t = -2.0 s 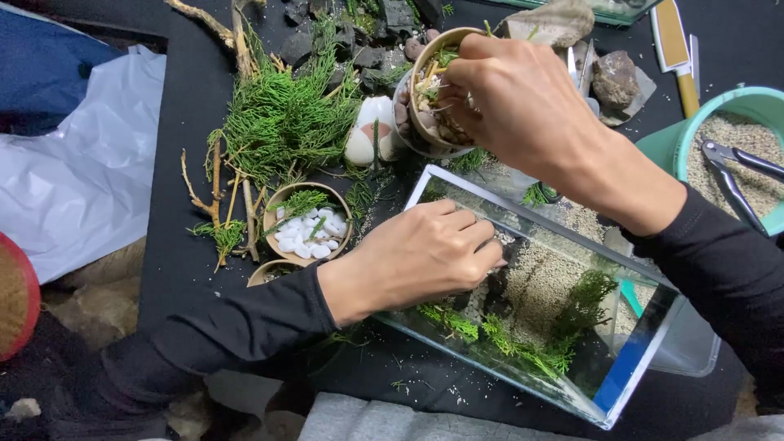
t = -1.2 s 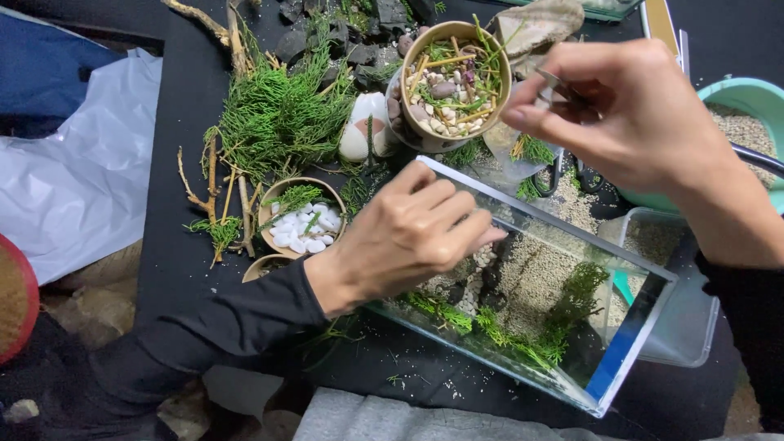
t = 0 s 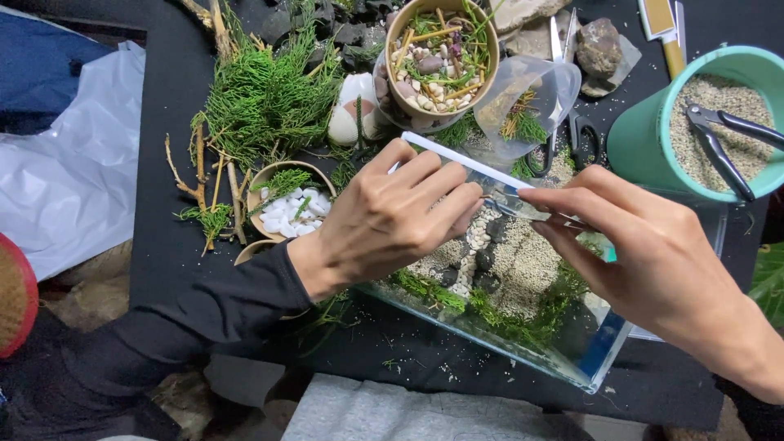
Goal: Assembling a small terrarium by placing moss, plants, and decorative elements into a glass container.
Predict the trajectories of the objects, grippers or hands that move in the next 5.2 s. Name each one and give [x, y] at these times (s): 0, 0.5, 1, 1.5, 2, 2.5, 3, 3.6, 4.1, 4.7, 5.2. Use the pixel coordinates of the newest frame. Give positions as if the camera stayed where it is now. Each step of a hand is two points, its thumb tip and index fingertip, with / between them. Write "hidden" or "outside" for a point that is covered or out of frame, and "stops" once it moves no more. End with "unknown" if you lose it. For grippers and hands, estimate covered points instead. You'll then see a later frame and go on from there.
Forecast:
metal tweezers: [541, 217] [517, 211] [488, 216] hidden hidden hidden hidden hidden hidden hidden hidden
left hand: [476, 194]/[462, 197] [476, 193]/[458, 197] [447, 213]/[447, 218] [425, 253]/[422, 250] [423, 231]/[417, 241] [422, 231]/[417, 239] [424, 233]/[422, 237] [419, 235]/[417, 240] [423, 231]/[420, 239] [438, 217]/[434, 229] [458, 208]/[451, 224]
right hand: [545, 231]/[524, 190] [539, 224]/[518, 198] [511, 241]/[510, 256] [496, 244]/[478, 235] [496, 241]/[475, 236] [492, 241]/[470, 235] [489, 242]/[470, 238] [486, 241]/[467, 238] [486, 241]/[465, 237] [575, 231]/[548, 206] [470, 96]/[468, 58]

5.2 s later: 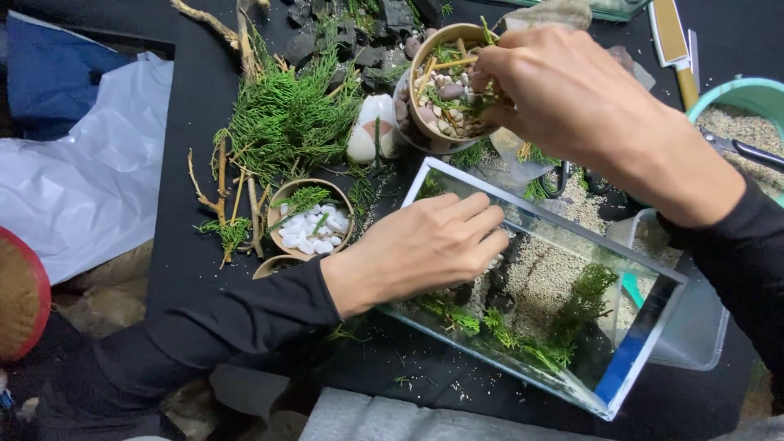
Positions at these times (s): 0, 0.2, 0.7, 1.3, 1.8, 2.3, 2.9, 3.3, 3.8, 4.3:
metal tweezers: hidden hidden hidden [484, 78] [554, 80] [590, 189] [615, 224] [551, 251] [563, 249] [589, 263]
thin brown twig: hidden hidden hidden hidden [511, 115] [534, 223] [527, 227] [517, 234] [507, 242] hidden
left hand: [479, 229]/[472, 244] [477, 229]/[471, 245] [476, 229]/[472, 244] [479, 229]/[476, 240] [484, 217]/[487, 223] [520, 255]/[482, 230] [496, 226]/[477, 233] [513, 234]/[488, 222] [491, 217]/[479, 227] [488, 219]/[479, 224]
right hand: [491, 120]/[490, 84] [528, 71]/[509, 103] [493, 104]/[482, 108] [478, 105]/[483, 90] [506, 123]/[505, 115] [543, 225]/[537, 228] [539, 234]/[543, 200] [529, 245]/[523, 226] [518, 255]/[514, 244] [590, 278]/[560, 226]

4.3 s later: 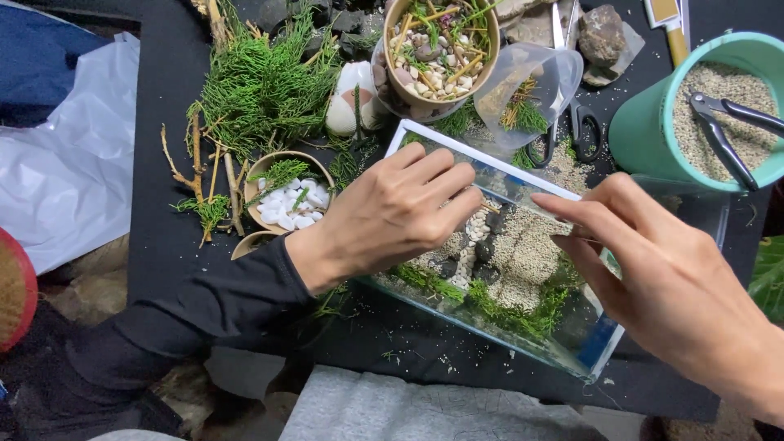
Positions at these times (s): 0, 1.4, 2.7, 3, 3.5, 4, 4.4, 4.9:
metal tweezers: [568, 229] [485, 214] hidden hidden hidden hidden hidden hidden
left hand: [466, 187]/[456, 193] [434, 196]/[433, 203] [430, 212]/[427, 221] [430, 221]/[427, 233] [422, 226]/[416, 237] [421, 223]/[418, 232] stops
right hand: [570, 245]/[539, 192] [522, 236]/[498, 232] [502, 235]/[479, 235] [500, 233]/[475, 232] [498, 232]/[476, 232] [494, 230]/[476, 233] stops

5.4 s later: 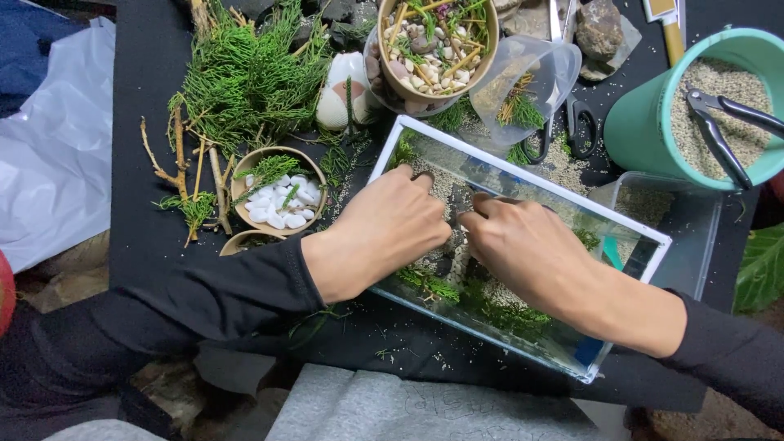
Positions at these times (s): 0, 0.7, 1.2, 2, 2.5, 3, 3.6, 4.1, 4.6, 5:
metal tweezers: hidden hidden hidden hidden hidden [440, 45] [450, 15] [477, 10] [482, 8] [486, 7]
left hand: [414, 222]/[409, 227] [419, 223]/[411, 226] [415, 220]/[410, 224] [415, 217]/[411, 223] [435, 200]/[430, 213] [451, 193]/[445, 203] [454, 197]/[447, 215] stops
right hand: [484, 237]/[480, 235] [485, 232]/[470, 234] [486, 233]/[473, 234] [488, 231]/[470, 233] [612, 271]/[519, 198] [446, 81]/[455, 59] [470, 54]/[458, 16] [469, 19]/[466, 9] [492, 23]/[477, 33] [488, 30]/[504, 60]

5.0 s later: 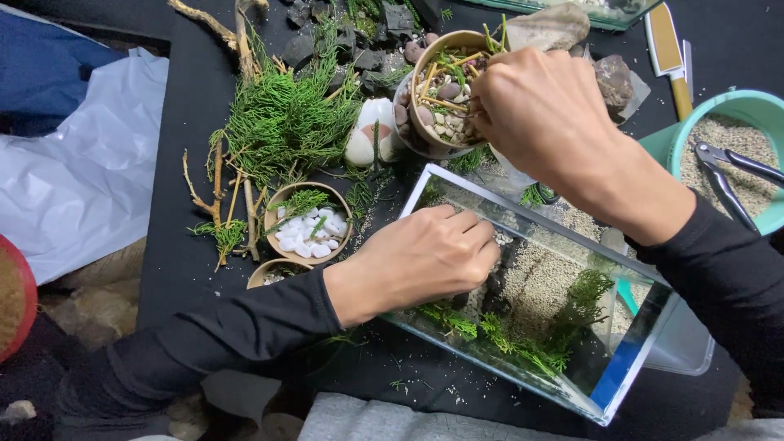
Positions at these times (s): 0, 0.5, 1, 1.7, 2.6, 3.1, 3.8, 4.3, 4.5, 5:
metal tweezers: [506, 75] [511, 75] [571, 126] [577, 216] [548, 254] [545, 254] [514, 253] hidden hidden hidden
small twig piece: hidden hidden [522, 177] [517, 240] [512, 243] [511, 244] hidden hidden hidden hidden
left hand: [468, 238]/[466, 253] [472, 236]/[468, 247] [498, 243]/[475, 236] [496, 239]/[479, 233] [485, 225]/[478, 232] [486, 224]/[478, 233] [501, 246]/[488, 227] [433, 262]/[430, 268] [435, 261]/[437, 262] [430, 264]/[430, 256]
right hand: [506, 90]/[521, 118] [484, 102]/[496, 98] [541, 173]/[527, 171] [541, 250]/[516, 191] [558, 273]/[540, 241] [558, 273]/[538, 240] [522, 271]/[510, 251] [533, 258]/[526, 270] [539, 262]/[532, 272] [537, 260]/[523, 262]

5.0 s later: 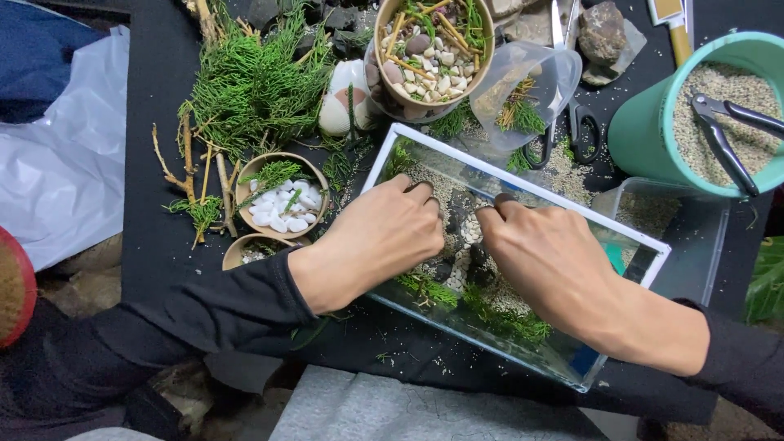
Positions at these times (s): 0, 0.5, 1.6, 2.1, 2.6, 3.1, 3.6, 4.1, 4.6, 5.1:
left hand: [413, 235]/[413, 227] [412, 232]/[409, 230] [419, 218]/[415, 223] [416, 220]/[415, 227] [408, 222]/[412, 225] [414, 219]/[417, 224] [427, 212]/[426, 215] [423, 212]/[422, 215] [417, 202]/[405, 219] [423, 202]/[413, 215]
right hand: [524, 227]/[510, 230] [510, 225]/[498, 220] [493, 228]/[481, 230] [494, 229]/[480, 231] [488, 229]/[478, 231] [480, 230]/[476, 231] [484, 231]/[479, 234] [493, 233]/[487, 230] [474, 222]/[462, 217] [466, 203]/[467, 216]

